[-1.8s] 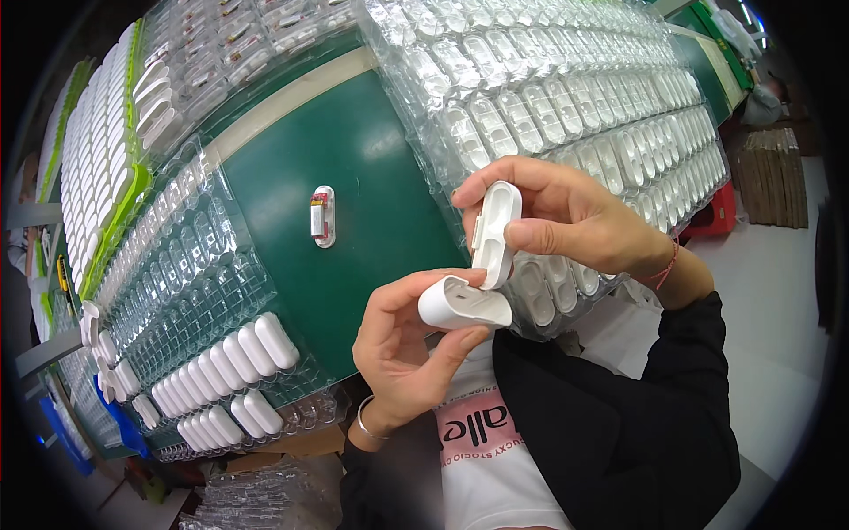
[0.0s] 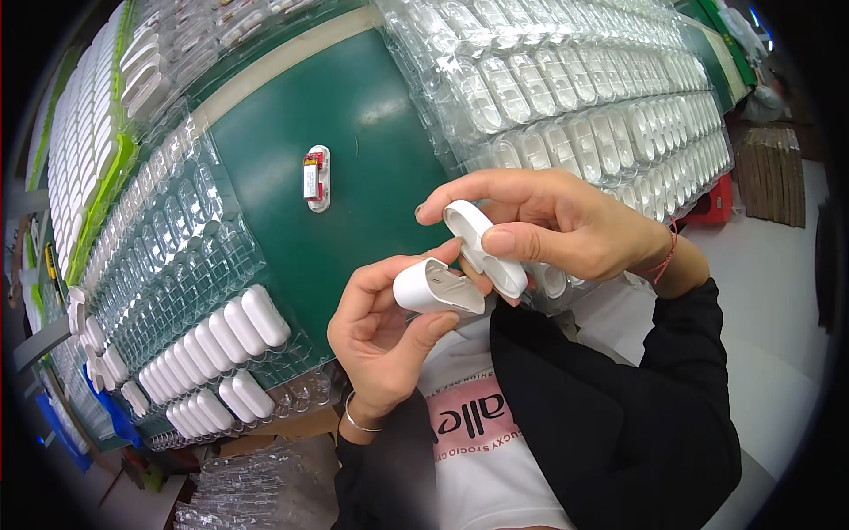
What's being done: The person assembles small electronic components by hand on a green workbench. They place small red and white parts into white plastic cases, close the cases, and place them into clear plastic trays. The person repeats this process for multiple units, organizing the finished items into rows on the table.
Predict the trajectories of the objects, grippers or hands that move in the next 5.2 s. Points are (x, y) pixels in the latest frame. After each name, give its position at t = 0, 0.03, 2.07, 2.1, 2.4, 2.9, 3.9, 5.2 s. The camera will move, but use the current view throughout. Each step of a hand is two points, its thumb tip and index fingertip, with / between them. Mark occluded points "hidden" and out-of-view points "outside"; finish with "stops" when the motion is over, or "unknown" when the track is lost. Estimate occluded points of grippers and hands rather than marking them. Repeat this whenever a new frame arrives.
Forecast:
white earbud case body: (436, 289) (437, 289) (434, 257) (434, 258) (435, 272) (435, 301) (367, 292) (367, 310)
white earbud case lid: (483, 248) (483, 248) (460, 241) (461, 241) (463, 241) (464, 267) (359, 247) (372, 272)
white insert with red circuit board and battery: (316, 178) (316, 178) (316, 178) (316, 178) (316, 178) (316, 178) (316, 178) (361, 181)
left hand: (452, 318)/(414, 258) (451, 318)/(414, 259) (448, 282)/(415, 229) (448, 282)/(415, 229) (449, 296)/(418, 238) (439, 333)/(410, 276) (414, 295)/(316, 279) (402, 315)/(308, 286)
right hand: (483, 241)/(427, 220) (483, 241)/(427, 220) (472, 261)/(425, 204) (472, 261)/(425, 204) (484, 263)/(423, 216) (486, 277)/(417, 239) (387, 293)/(398, 282) (365, 179)/(345, 155)

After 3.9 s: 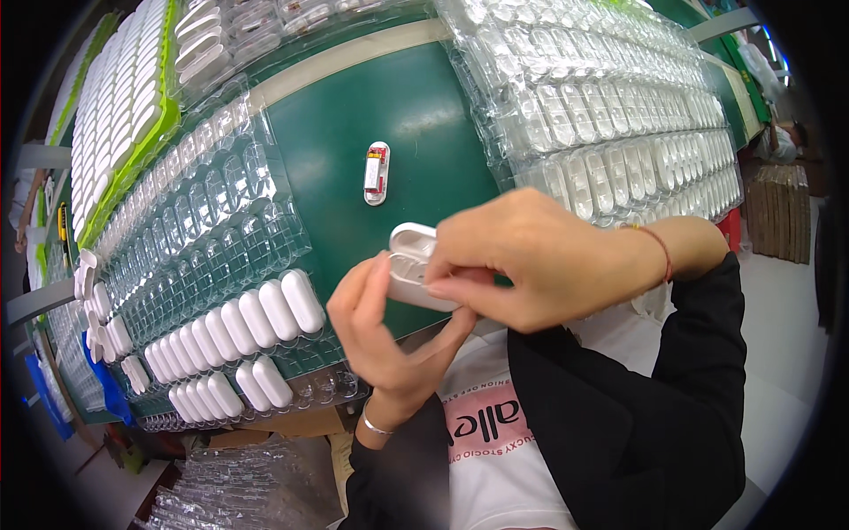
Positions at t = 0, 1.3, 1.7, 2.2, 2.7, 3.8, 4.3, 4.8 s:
white earbud case body: (419, 284) (414, 302) (422, 309) (374, 294) (392, 297) (379, 298) (398, 292) (401, 291)
white earbud case lid: (415, 241) (422, 267) (432, 276) (376, 258) (359, 241) (357, 241) (366, 236) (372, 234)
white insert with red circuit board and battery: (377, 174) (418, 180) (388, 175) (376, 184) (380, 269) (364, 276) (389, 264) (389, 264)
left hand: (457, 293)/(378, 264) (442, 313)/(364, 272) (454, 316)/(379, 279) (412, 296)/(327, 278) (421, 284)/(336, 279) (418, 277)/(330, 276) (431, 273)/(343, 271) (434, 277)/(353, 272)
right hand: (446, 282)/(456, 274) (420, 180)/(401, 156) (394, 165)/(394, 149) (386, 187)/(386, 175) (414, 268)/(397, 259) (408, 273)/(398, 275) (419, 251)/(410, 249) (422, 254)/(414, 255)

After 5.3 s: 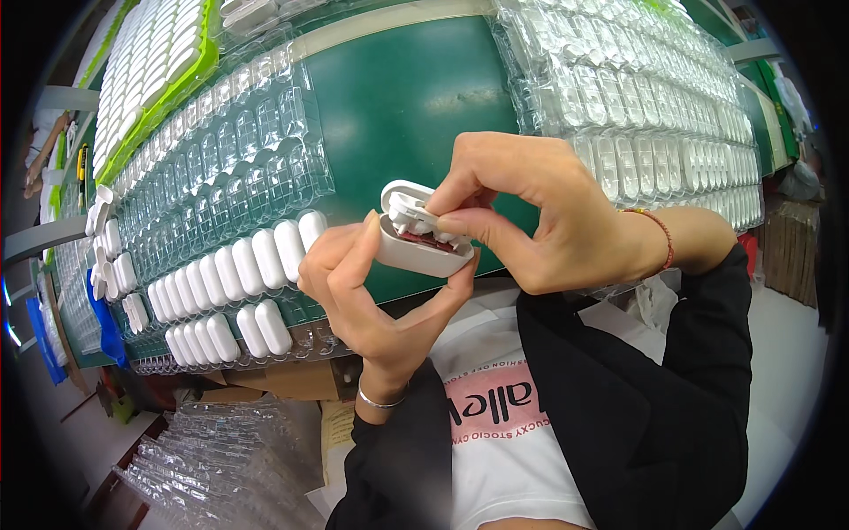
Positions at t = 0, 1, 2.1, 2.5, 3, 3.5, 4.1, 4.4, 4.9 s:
white earbud case body: (422, 253) (408, 259) (484, 314) (446, 347) (449, 332) (485, 343) (485, 339) (484, 324) (388, 262)
white earbud case lid: (405, 192) (405, 198) (489, 294) (447, 358) (451, 341) (465, 324) (468, 320) (482, 311) (397, 248)
white insert with red circuit board and battery: (422, 223) (405, 227) hidden hidden hidden (485, 340) (485, 336) hidden hidden
left hand: (458, 251)/(376, 214) (451, 253)/(376, 223) (497, 361)/(409, 283) (435, 364)/(435, 330) (440, 336)/(440, 321) (459, 355)/(459, 323) (422, 317)/(428, 279) (468, 348)/(455, 294) (363, 279)/(364, 222)
right hand: (460, 216)/(450, 213) (448, 238)/(440, 236) (497, 334)/(475, 306) (474, 352)/(451, 329) (468, 327)/(451, 314) (484, 368)/(471, 326) (483, 358)/(487, 328) (487, 350)/(478, 316) (559, 328)/(514, 261)

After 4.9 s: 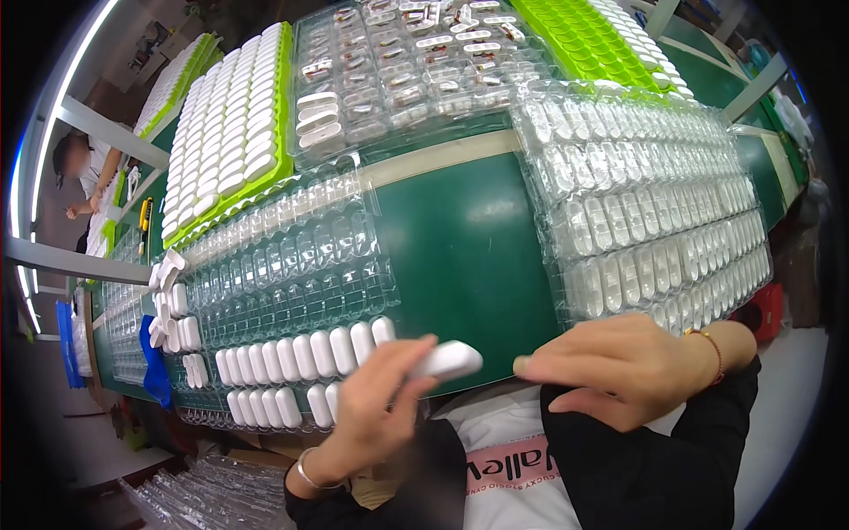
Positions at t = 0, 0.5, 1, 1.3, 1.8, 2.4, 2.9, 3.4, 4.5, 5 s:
white earbud case body: (444, 366) (387, 279) (552, 95) (629, 72) (634, 95) hidden hidden hidden hidden hidden
white earbud case lid: (451, 356) (402, 272) (547, 86) (629, 66) (635, 90) hidden hidden hidden hidden hidden
white earbud case body: (385, 333) (385, 333) (385, 333) (385, 333) (385, 333) (385, 333) (384, 340) (376, 339) (536, 346) (524, 353)
white earbud case lid: hidden hidden hidden hidden hidden hidden hidden (699, 261) (574, 301) (566, 315)
left hand: (424, 376)/(430, 338) (384, 293)/(377, 259) (441, 264)/(445, 225) (356, 318)/(357, 291) (345, 331)/(342, 311) (316, 365)/(309, 355) (382, 354)/(367, 342) (380, 350)/(361, 340) (539, 370)/(524, 328) (522, 375)/(512, 335)
right hand: (558, 412)/(527, 372) (512, 359)/(484, 327) (576, 103)/(548, 69) (634, 73)/(623, 61) (646, 101)/(635, 90) (650, 73)/(647, 69) (641, 147)/(636, 138) (689, 255)/(697, 256) (569, 333)/(554, 276) (569, 314)/(545, 293)

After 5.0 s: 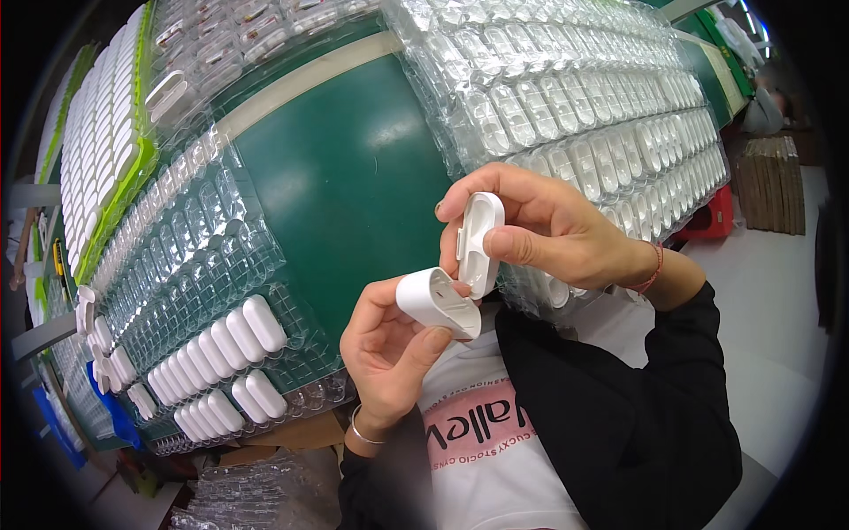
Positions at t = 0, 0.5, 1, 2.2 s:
white earbud case body: (436, 302) (421, 294) (429, 284) (442, 253)
white earbud case lid: (480, 244) (477, 246) (482, 243) (468, 231)
left hand: (441, 332)/(417, 280) (424, 320)/(405, 261) (432, 312)/(417, 262) (453, 277)/(433, 241)
right hand: (483, 242)/(444, 217) (475, 251)/(440, 225) (477, 252)/(442, 222) (463, 250)/(446, 210)

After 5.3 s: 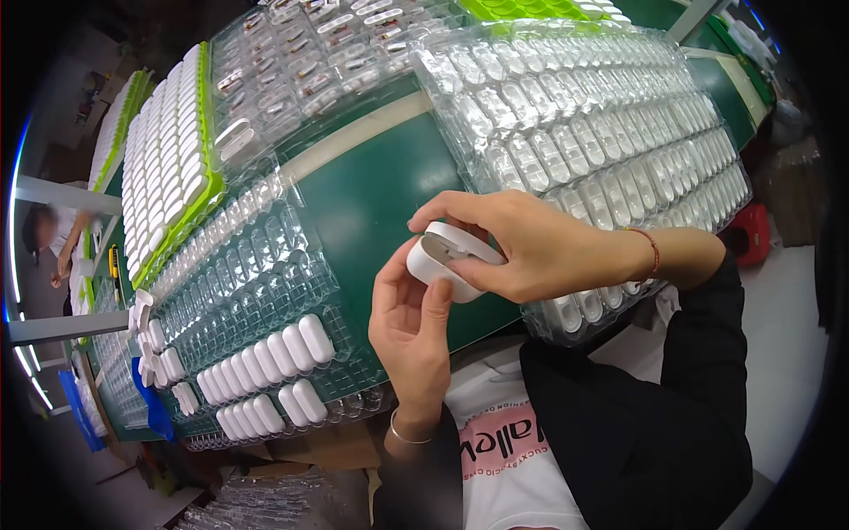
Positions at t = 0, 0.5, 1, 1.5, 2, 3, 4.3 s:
white earbud case body: (438, 269) (435, 283) (445, 272) (432, 276) (431, 279) (418, 292) outside
white earbud case lid: (464, 241) (454, 245) (450, 243) (447, 257) (447, 261) (404, 252) outside
left hand: (439, 278)/(414, 241) (424, 290)/(407, 254) (440, 279)/(421, 247) (448, 286)/(414, 261) (445, 294)/(418, 260) (419, 345)/(383, 318) (348, 17)/(350, 7)
right hand: (456, 265)/(424, 229) (464, 260)/(417, 224) (459, 264)/(420, 226) (453, 284)/(416, 249) (450, 288)/(419, 257) (456, 279)/(444, 271) outside

